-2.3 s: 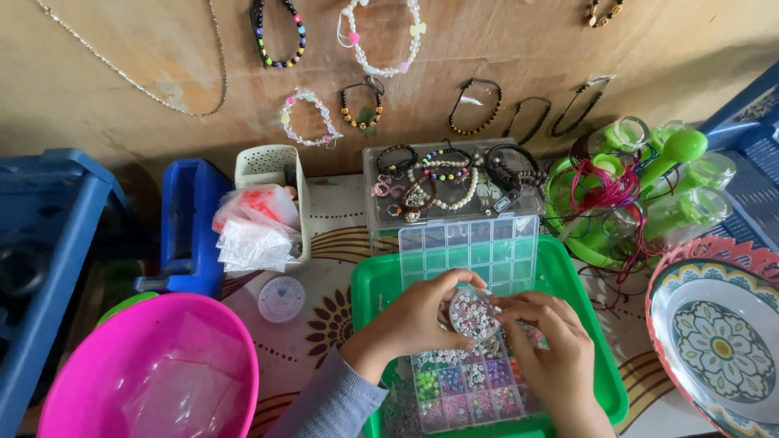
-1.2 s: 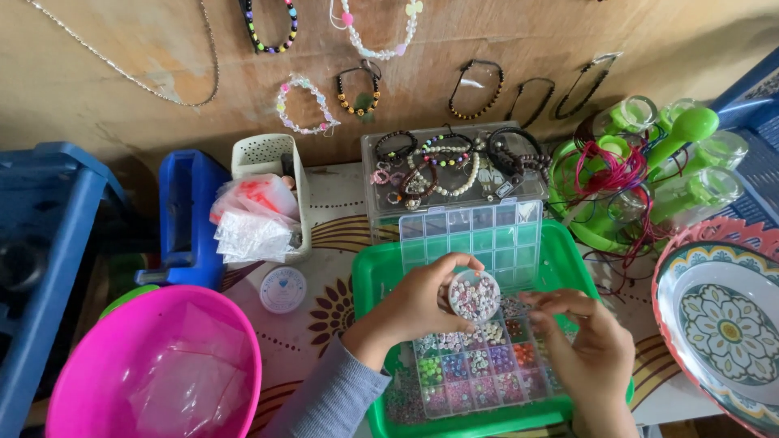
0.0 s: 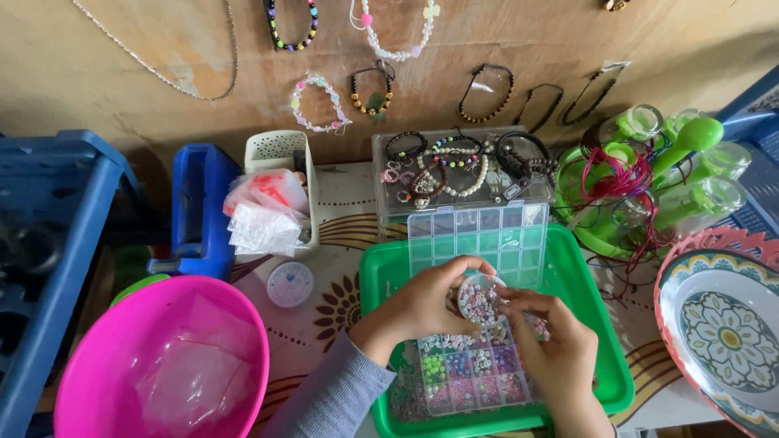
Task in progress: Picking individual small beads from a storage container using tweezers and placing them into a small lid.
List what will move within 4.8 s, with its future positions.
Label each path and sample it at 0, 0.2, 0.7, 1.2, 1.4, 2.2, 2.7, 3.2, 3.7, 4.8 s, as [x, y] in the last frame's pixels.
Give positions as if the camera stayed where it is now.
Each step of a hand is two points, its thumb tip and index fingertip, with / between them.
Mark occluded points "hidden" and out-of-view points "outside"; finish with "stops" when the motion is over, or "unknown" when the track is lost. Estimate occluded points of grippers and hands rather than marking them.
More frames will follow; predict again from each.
metal tweezers: [516, 302] [514, 302] [568, 307] [569, 295] [572, 287] [521, 269] [511, 275] [533, 329] [528, 325] [535, 274]
left hand: [480, 335]/[495, 279] [480, 336]/[494, 280] [479, 322]/[486, 267] [478, 323]/[485, 268] [480, 326]/[489, 271] [477, 330]/[488, 270] [477, 331]/[486, 271] [474, 331]/[481, 263] [473, 331]/[483, 262] [478, 337]/[490, 269]
right hand: [510, 311]/[512, 306] [507, 311]/[509, 304] [562, 312]/[580, 313] [564, 302]/[559, 292] [567, 294]/[563, 282] [520, 275]/[516, 270] [513, 279]/[505, 277] [534, 336]/[522, 337] [531, 324]/[498, 314] [534, 275]/[544, 261]

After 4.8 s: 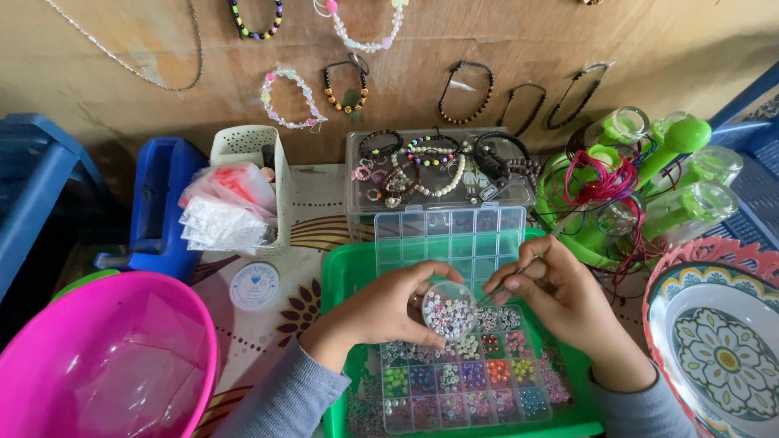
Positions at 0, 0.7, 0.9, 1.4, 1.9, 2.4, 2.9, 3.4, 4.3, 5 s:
small round clear cup of beads: [449, 310] [446, 291] [442, 276] [437, 275] [445, 292] [442, 293] [439, 278] [439, 279] [440, 282] [441, 287]
metal tweezers: [509, 280] [502, 284] [476, 319] [451, 317] [483, 273] [476, 281] [451, 323] [488, 293] [484, 296] [503, 279]
left hand: [444, 347]/[461, 274] [442, 333]/[449, 257] [445, 310]/[445, 249] [438, 308]/[441, 249] [443, 327]/[454, 264] [443, 330]/[453, 266] [444, 314]/[446, 250] [440, 313]/[444, 250] [440, 317]/[447, 256] [441, 323]/[450, 259]
right hand: [508, 282]/[518, 266] [499, 285]/[501, 266] [473, 325]/[483, 312] [451, 332]/[448, 306] [484, 283]/[491, 272] [471, 295]/[468, 260] [457, 332]/[467, 278] [498, 301]/[506, 292] [484, 311]/[495, 294] [497, 290]/[518, 278]

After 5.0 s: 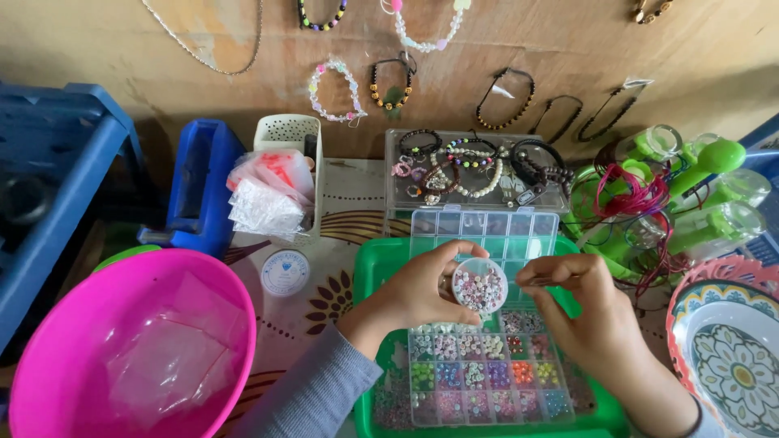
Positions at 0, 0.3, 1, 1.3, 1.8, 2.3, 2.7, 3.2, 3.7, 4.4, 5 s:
metal tweezers: [542, 282] [525, 285] [480, 333] [527, 309] [525, 284] [525, 284] [536, 282] [507, 318] [537, 281] [546, 279] [485, 333]
right hand: [535, 293]/[558, 282] [520, 300]/[539, 289] [473, 345]/[479, 328] [523, 317]/[546, 310] [519, 297]/[536, 284] [518, 296]/[537, 285] [530, 293]/[558, 282] [498, 332]/[510, 315] [529, 292]/[549, 278] [537, 286]/[553, 271] [475, 345]/[477, 332]

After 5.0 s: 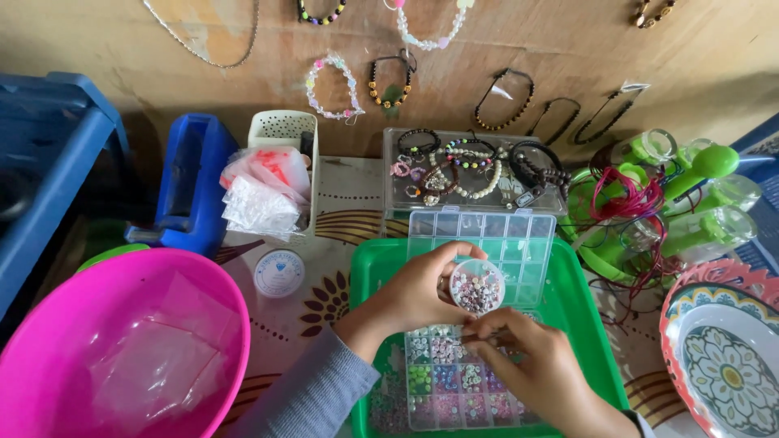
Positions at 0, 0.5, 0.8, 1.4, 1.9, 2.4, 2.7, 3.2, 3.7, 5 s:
metal tweezers: [484, 336] [529, 290] [528, 291] [559, 322] [540, 315] [524, 290] [522, 289] [531, 303] [476, 347] [493, 338]
left hand: [479, 318]/[486, 260] [477, 331]/[491, 268] [478, 331]/[494, 271] [476, 329]/[487, 268] [477, 329]/[488, 268] [482, 335]/[496, 274] [481, 335]/[496, 271] [480, 331]/[492, 270] [472, 320]/[484, 259] [473, 326]/[488, 269]
right hand: [474, 348]/[476, 335] [520, 293]/[522, 291] [517, 294]/[519, 292] [555, 334]/[554, 316] [541, 321]/[548, 313] [519, 302]/[527, 277] [514, 299]/[516, 277] [521, 309]/[531, 294] [465, 356]/[462, 336] [494, 345]/[492, 341]

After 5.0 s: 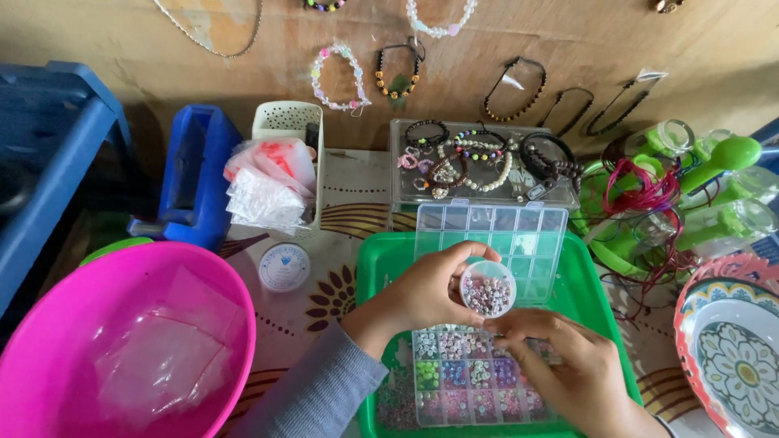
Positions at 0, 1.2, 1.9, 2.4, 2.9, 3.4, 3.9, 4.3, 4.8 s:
metal tweezers: [505, 335] [543, 323] [518, 298] [514, 355] [508, 310] [524, 340] [509, 316] [501, 317] [506, 369]
left hand: [484, 322]/[499, 264] [488, 328]/[502, 268] [486, 332]/[502, 268] [484, 330]/[500, 267] [486, 337]/[507, 275] [484, 337]/[502, 275] [488, 339]/[508, 278] [484, 343]/[506, 281] [482, 340]/[502, 277]
right hand: [505, 342]/[504, 337] [533, 330]/[532, 308] [511, 307]/[531, 285] [515, 366]/[508, 333] [499, 322]/[503, 289] [520, 351]/[513, 329] [509, 323]/[503, 307] [491, 323]/[489, 311] [508, 377]/[500, 360]

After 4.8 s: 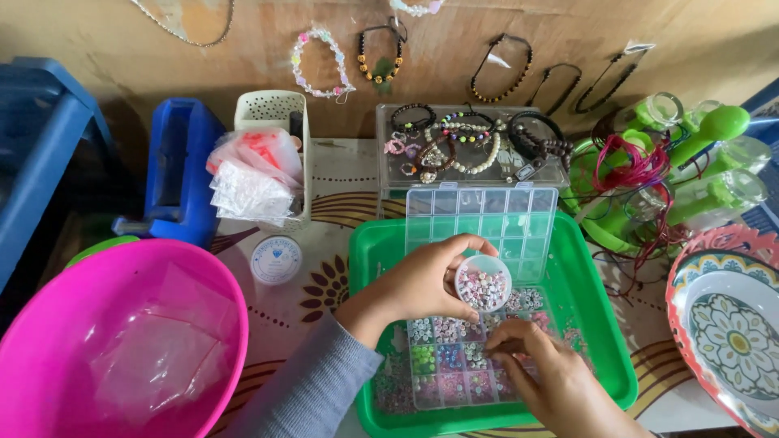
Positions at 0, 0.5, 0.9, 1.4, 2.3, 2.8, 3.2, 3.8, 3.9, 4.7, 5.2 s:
metal tweezers: [502, 350] [524, 308] [506, 299] [506, 302] [458, 326] [498, 295] [495, 292] [468, 325] [502, 302] [502, 281] [465, 319]
left hand: [475, 323]/[494, 259] [479, 325]/[498, 262] [477, 324]/[498, 265] [477, 327]/[500, 267] [478, 304]/[488, 250] [477, 321]/[495, 261] [476, 319]/[495, 259] [469, 299]/[484, 246] [473, 313]/[489, 250] [477, 319]/[493, 256] [472, 307]/[488, 251]
right hand: [503, 358]/[495, 342] [521, 314]/[516, 289] [499, 308]/[492, 287] [499, 309]/[495, 292] [471, 340]/[481, 331] [495, 307]/[503, 288] [497, 305]/[512, 288] [475, 340]/[494, 338] [503, 308]/[543, 318] [494, 296]/[520, 273] [466, 336]/[474, 315]

